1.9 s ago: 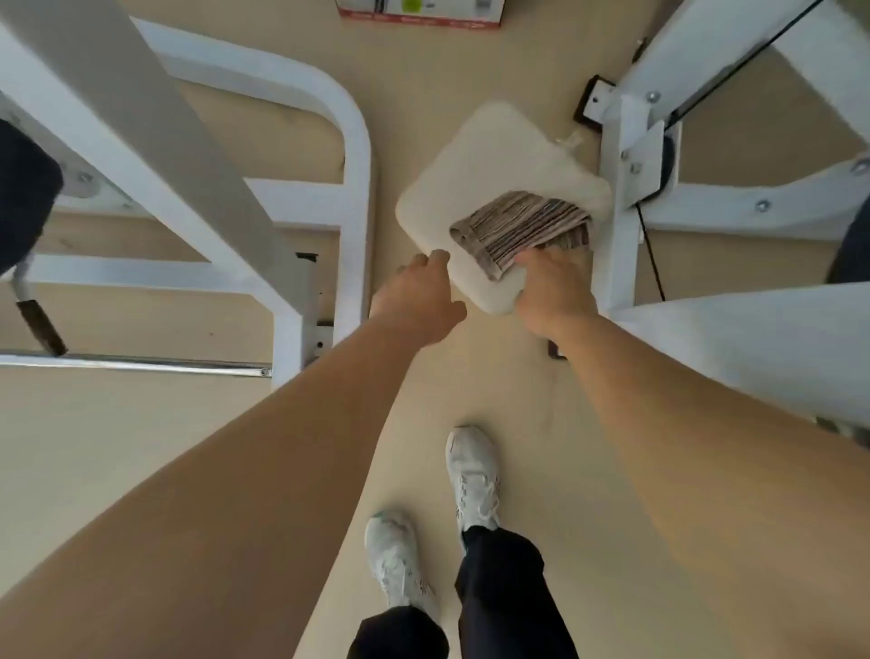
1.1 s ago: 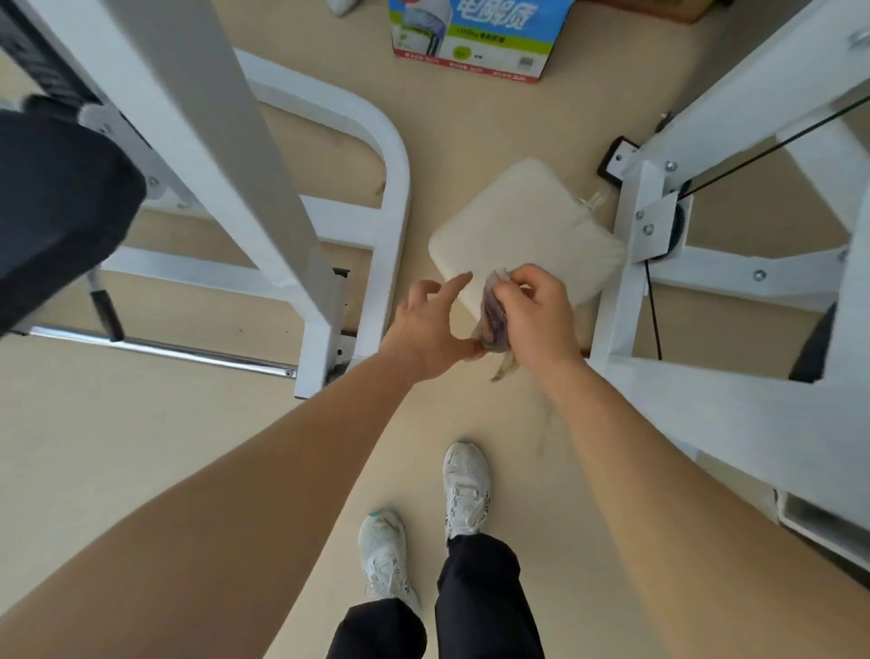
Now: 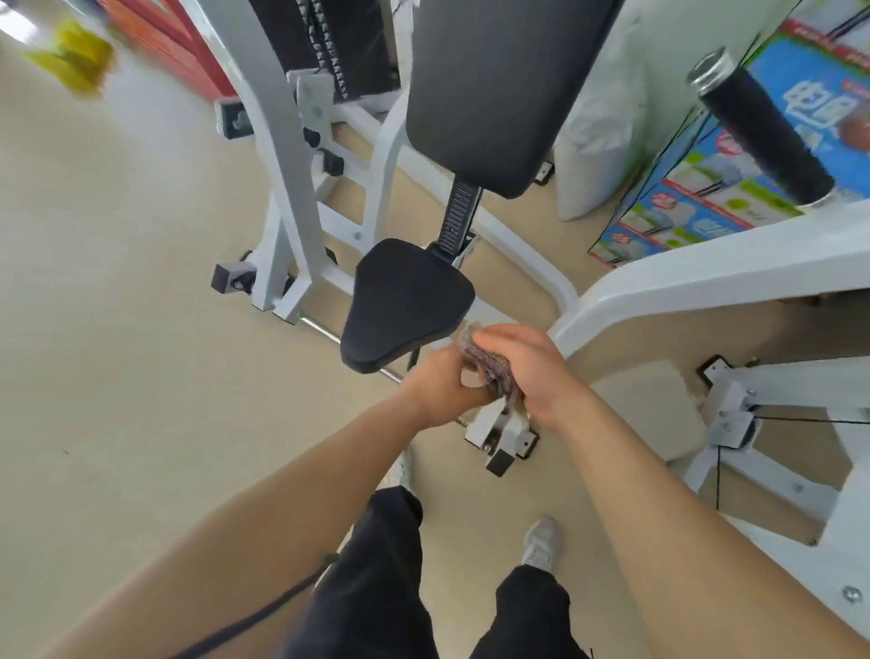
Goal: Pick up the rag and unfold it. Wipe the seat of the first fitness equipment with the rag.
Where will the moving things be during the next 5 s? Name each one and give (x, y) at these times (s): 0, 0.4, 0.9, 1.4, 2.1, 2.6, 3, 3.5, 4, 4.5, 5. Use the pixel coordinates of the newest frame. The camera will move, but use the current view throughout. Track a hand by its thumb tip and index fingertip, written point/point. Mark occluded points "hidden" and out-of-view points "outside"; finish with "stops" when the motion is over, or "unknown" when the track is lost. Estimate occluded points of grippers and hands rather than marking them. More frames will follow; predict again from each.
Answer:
striped rag: (489, 364) (449, 339) (467, 219) (407, 266) (408, 279) (393, 296) (416, 261) (392, 249) (385, 280) (417, 289) (416, 300)
left hand: (495, 395)/(488, 369) (432, 325)/(444, 322) (439, 215)/(417, 213) (378, 283)/(362, 277) (402, 291)/(401, 267) (384, 314)/(384, 294) (412, 263)/(415, 242) (381, 255)/(382, 237) (381, 294)/(384, 275) (405, 306)/(415, 286) (405, 316)/(412, 298)
right hand: (473, 332)/(462, 345) (455, 289)/(441, 299) (509, 197)/(501, 197) (447, 297)/(443, 306) (409, 289)/(425, 273) (392, 320)/(408, 302) (417, 269)/(431, 252) (384, 261)/(395, 243) (381, 307)/(394, 288) (412, 310)/(437, 298) (414, 316)/(440, 302)

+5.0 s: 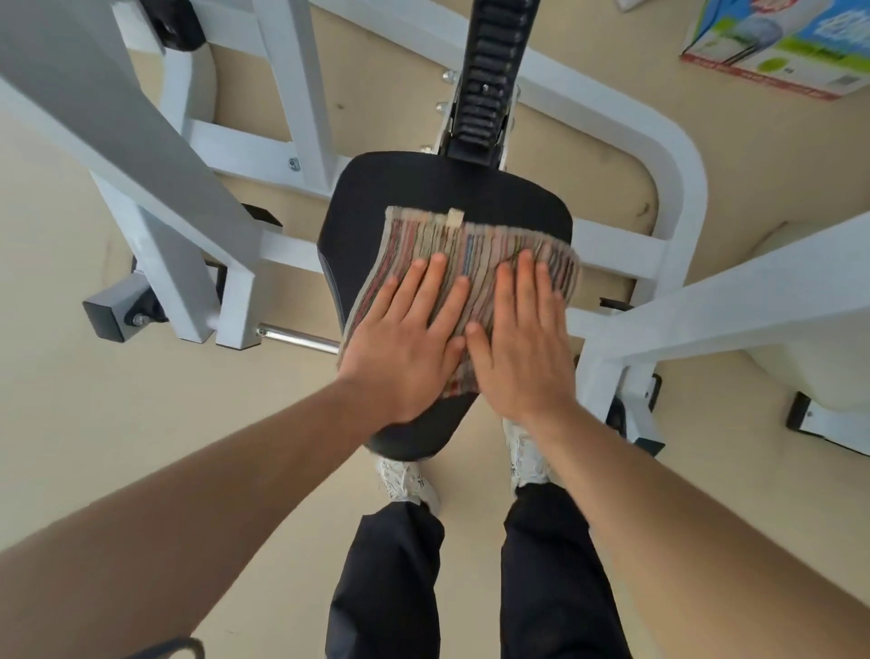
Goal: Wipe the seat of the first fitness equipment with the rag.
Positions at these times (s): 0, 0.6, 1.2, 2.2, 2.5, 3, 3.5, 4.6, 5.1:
striped rag: (473, 288) (471, 195) (405, 188) (393, 168) (364, 187) (355, 227) (349, 246) (389, 399) (432, 363)
left hand: (462, 331)/(456, 278) (471, 176)/(464, 149) (391, 157)/(387, 149) (394, 157)/(386, 159) (336, 196)/(358, 187) (325, 215)/(330, 194) (315, 256)/(318, 234) (367, 449)/(342, 399) (423, 409)/(444, 354)
right hand: (477, 319)/(513, 266) (484, 184)/(500, 172) (409, 175)/(429, 150) (398, 175)/(399, 144) (342, 201)/(350, 152) (343, 233)/(340, 183) (325, 261)/(335, 206) (395, 454)/(397, 393) (443, 403)/(489, 374)

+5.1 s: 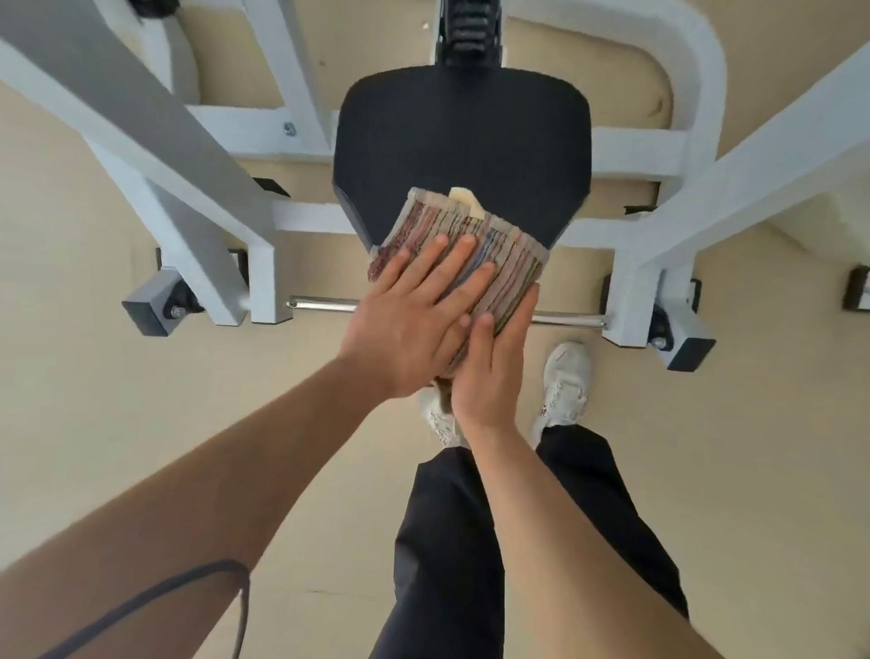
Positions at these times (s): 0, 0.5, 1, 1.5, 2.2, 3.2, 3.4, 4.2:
striped rag: (469, 272) (484, 245) (519, 169) (551, 144) (537, 140) (453, 304) (449, 300) (444, 303)
left hand: (469, 315)/(479, 262) (505, 286)/(517, 228) (550, 201)/(569, 151) (574, 76)/(554, 79) (575, 142)/(585, 94) (436, 365)/(462, 312) (433, 359)/(446, 297) (426, 359)/(453, 297)
right hand: (487, 309)/(527, 275) (524, 267)/(539, 238) (586, 187)/(581, 170) (578, 83)/(555, 105) (591, 123)/(555, 130) (456, 364)/(510, 323) (429, 361)/(473, 296) (461, 339)/(494, 303)

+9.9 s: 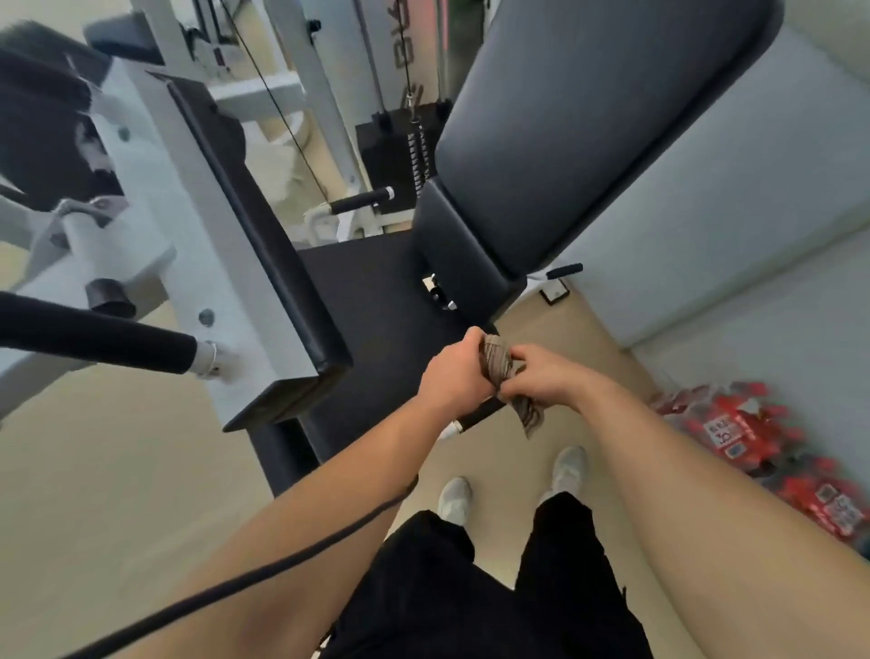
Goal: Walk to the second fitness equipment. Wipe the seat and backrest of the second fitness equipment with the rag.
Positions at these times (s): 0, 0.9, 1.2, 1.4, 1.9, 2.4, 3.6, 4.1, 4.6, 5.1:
striped rag: (506, 374) (413, 254) (392, 260) (404, 327) (386, 310) (403, 338) (386, 363) (321, 276) (347, 381) (317, 284)
left hand: (499, 390)/(488, 353) (384, 277)/(373, 277) (371, 310)/(361, 306) (407, 368)/(380, 373) (384, 308)/(368, 289) (404, 340)/(365, 326) (386, 377)/(352, 363) (312, 269)/(283, 257) (354, 396)/(322, 387) (316, 284)/(285, 277)
right hand: (505, 395)/(492, 375) (433, 233)/(438, 228) (434, 281)/(430, 278) (450, 348)/(447, 353) (390, 307)/(391, 281) (414, 339)/(420, 309) (400, 369)/(397, 339) (325, 262)/(326, 237) (364, 387)/(342, 372) (327, 281)/(316, 260)

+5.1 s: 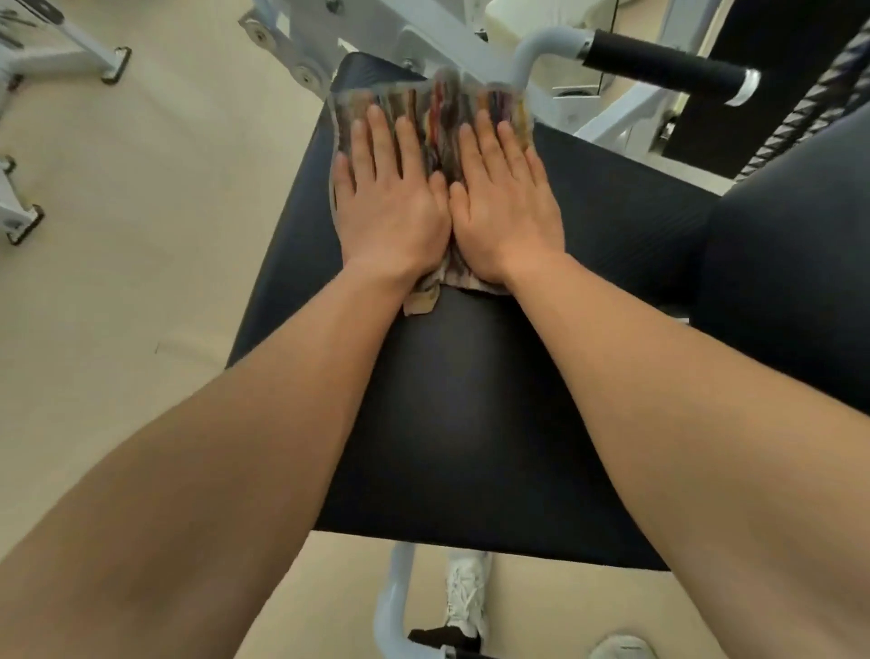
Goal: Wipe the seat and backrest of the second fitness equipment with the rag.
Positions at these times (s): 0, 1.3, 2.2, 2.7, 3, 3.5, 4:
striped rag: (438, 177) (471, 160) (543, 187) (414, 129) (407, 132) (387, 117) (555, 166)
left hand: (431, 174)/(393, 124) (462, 102)/(447, 76) (519, 116)/(498, 139) (404, 51)/(402, 90) (401, 64)/(382, 99) (392, 66)/(384, 96) (526, 108)/(515, 123)
right hand: (456, 181)/(472, 127) (483, 134)/(500, 94) (533, 152)/(527, 142) (426, 85)/(422, 82) (416, 78)/(419, 90) (401, 61)/(403, 86) (572, 157)/(545, 144)

